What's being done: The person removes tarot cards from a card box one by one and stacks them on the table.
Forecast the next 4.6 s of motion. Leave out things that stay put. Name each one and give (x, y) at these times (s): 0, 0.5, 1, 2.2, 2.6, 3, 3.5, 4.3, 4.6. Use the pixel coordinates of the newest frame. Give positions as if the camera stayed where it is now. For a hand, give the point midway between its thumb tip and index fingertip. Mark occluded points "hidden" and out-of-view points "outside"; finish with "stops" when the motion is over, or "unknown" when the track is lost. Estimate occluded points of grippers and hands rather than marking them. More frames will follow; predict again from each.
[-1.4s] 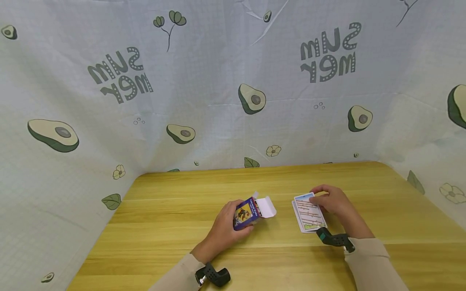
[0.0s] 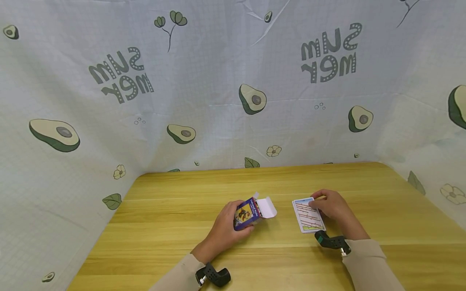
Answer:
right hand: (322, 203) (322, 204) (321, 204) (317, 200) (307, 193) (297, 193) (282, 198) (270, 209) (270, 210)

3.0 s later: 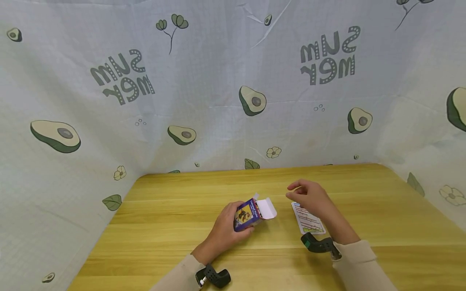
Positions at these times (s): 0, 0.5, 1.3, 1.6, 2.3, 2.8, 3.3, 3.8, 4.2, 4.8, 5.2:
tarot card with blue picture of a white-robed figure: hidden hidden (259, 208) (259, 208) (261, 209) (262, 208) (266, 207) (269, 205) (272, 203) (274, 201) (277, 199)
right hand: (297, 194) (282, 199) (271, 210) (270, 211) (272, 212) (274, 209) (282, 205) (288, 201) (293, 199) (298, 195) (301, 193)

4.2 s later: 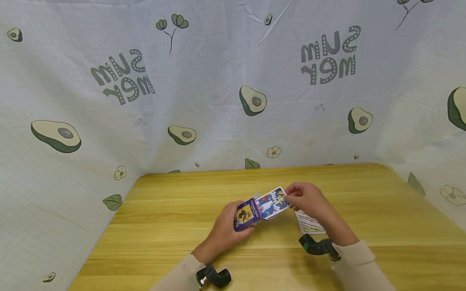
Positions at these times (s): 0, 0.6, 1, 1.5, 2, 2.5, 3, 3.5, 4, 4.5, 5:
tarot card with blue picture of a white-robed figure: (272, 203) (275, 201) (277, 199) (286, 193) (292, 194) (298, 199) (298, 201) (304, 203) (308, 206) (312, 210) (311, 214)
right hand: (293, 198) (299, 195) (302, 193) (311, 188) (315, 183) (315, 182) (319, 188) (320, 188) (322, 191) (325, 195) (324, 199)

